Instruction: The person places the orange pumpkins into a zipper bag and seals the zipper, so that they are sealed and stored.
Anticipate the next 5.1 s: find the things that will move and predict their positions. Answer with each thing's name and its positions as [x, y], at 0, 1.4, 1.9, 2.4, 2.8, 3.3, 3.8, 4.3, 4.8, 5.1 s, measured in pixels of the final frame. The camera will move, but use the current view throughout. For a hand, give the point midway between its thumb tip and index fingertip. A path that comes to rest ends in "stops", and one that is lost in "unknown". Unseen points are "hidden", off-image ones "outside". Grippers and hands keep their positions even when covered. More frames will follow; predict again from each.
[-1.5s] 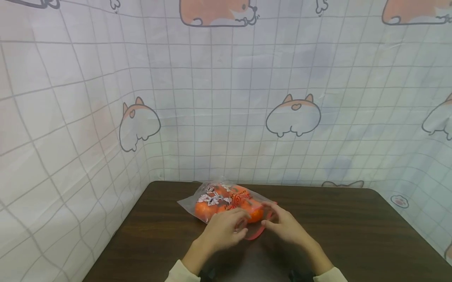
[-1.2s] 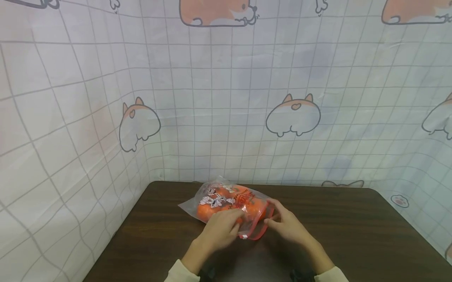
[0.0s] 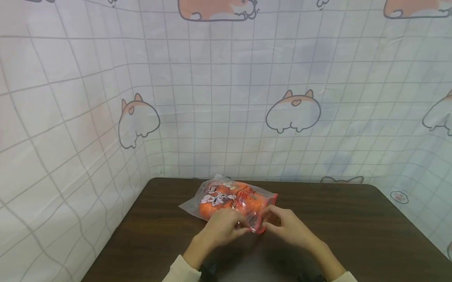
left hand: [248, 226] [252, 217] [251, 217] [251, 215] [252, 214] [250, 213] [251, 213] [249, 212] stops

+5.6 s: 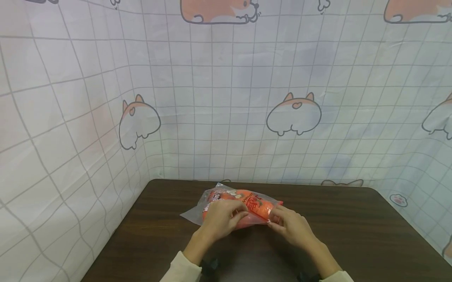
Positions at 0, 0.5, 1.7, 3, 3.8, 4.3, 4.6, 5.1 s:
left hand: [246, 211] [245, 210] [244, 208] [240, 201] [240, 200] [242, 202] stops
right hand: [268, 221] [270, 221] [275, 221] [275, 215] stops

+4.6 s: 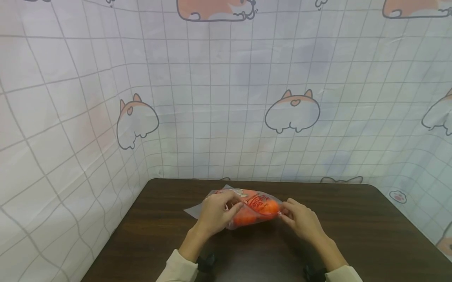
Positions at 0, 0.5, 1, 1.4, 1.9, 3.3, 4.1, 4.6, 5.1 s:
left hand: [242, 202] [242, 203] [240, 201] [240, 201] [239, 200] [233, 198] [233, 197] [235, 200] [243, 206]
right hand: [276, 212] [275, 212] [276, 212] [276, 212] [280, 212] [287, 213] stops

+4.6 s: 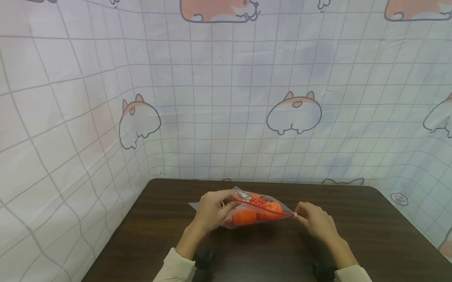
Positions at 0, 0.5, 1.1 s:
left hand: [237, 200] [245, 207] [253, 221]

